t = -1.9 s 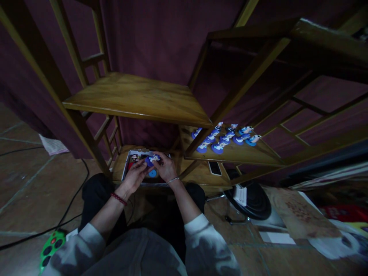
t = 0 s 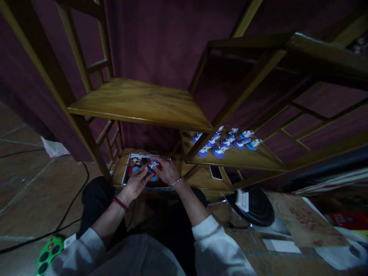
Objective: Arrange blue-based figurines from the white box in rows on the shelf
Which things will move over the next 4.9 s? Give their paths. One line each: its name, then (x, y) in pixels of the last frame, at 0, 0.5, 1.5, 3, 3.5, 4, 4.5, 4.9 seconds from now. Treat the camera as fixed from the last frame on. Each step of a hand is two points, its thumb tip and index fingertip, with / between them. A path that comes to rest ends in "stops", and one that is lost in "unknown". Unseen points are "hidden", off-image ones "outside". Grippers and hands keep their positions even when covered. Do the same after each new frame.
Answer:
white figurine with purple-blue base: (153, 166) (154, 167) (154, 169) (168, 173) (174, 177) (173, 176) (172, 180) (181, 182)
left hand: (148, 168)/(149, 167) (151, 174)/(152, 169) (152, 176)/(152, 173) (167, 181)/(165, 173) (172, 185)/(170, 179) (171, 183)/(171, 180) (169, 184)/(170, 184) (179, 189)/(178, 188)
right hand: (154, 167)/(149, 161) (155, 169)/(150, 162) (154, 171)/(151, 165) (169, 175)/(164, 164) (175, 179)/(169, 170) (174, 179)/(169, 171) (175, 182)/(169, 174) (182, 184)/(176, 174)

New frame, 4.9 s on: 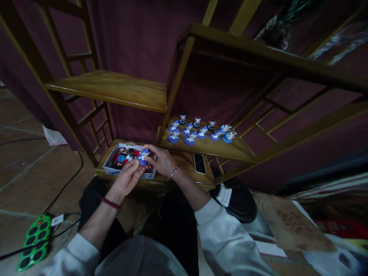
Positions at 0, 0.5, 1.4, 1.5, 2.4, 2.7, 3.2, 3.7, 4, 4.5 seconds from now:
white figurine with purple-blue base: (144, 156) (158, 159) (174, 160) (176, 161) (181, 161) (176, 163) (166, 167) (167, 165) (167, 167) (180, 165)
left hand: (141, 161)/(142, 162) (155, 165)/(157, 160) (170, 165)/(171, 163) (172, 166)/(173, 165) (176, 166)/(177, 162) (174, 167)/(174, 160) (165, 172)/(166, 165) (166, 170)/(167, 165) (166, 172)/(167, 170) (178, 170)/(179, 165)
right hand: (145, 158)/(140, 150) (159, 163)/(155, 151) (174, 162)/(171, 154) (176, 162)/(173, 154) (183, 164)/(180, 149) (178, 166)/(173, 159) (167, 168)/(163, 163) (166, 167)/(165, 161) (167, 168)/(164, 163) (179, 168)/(176, 150)

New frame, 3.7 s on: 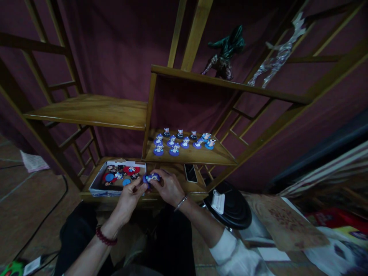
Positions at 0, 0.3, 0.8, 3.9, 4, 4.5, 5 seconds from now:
white figurine with purple-blue base: (151, 179) (151, 181) (162, 177) (198, 154) (197, 154) (199, 152) (196, 156)
left hand: (150, 184)/(151, 178) (150, 186)/(151, 184) (160, 183)/(162, 177) unknown
right hand: (150, 180)/(149, 175) (151, 182)/(148, 177) (162, 181)/(158, 163) (197, 161)/(197, 153) (196, 161)/(197, 152) (197, 160)/(198, 148) (195, 163)/(195, 152)

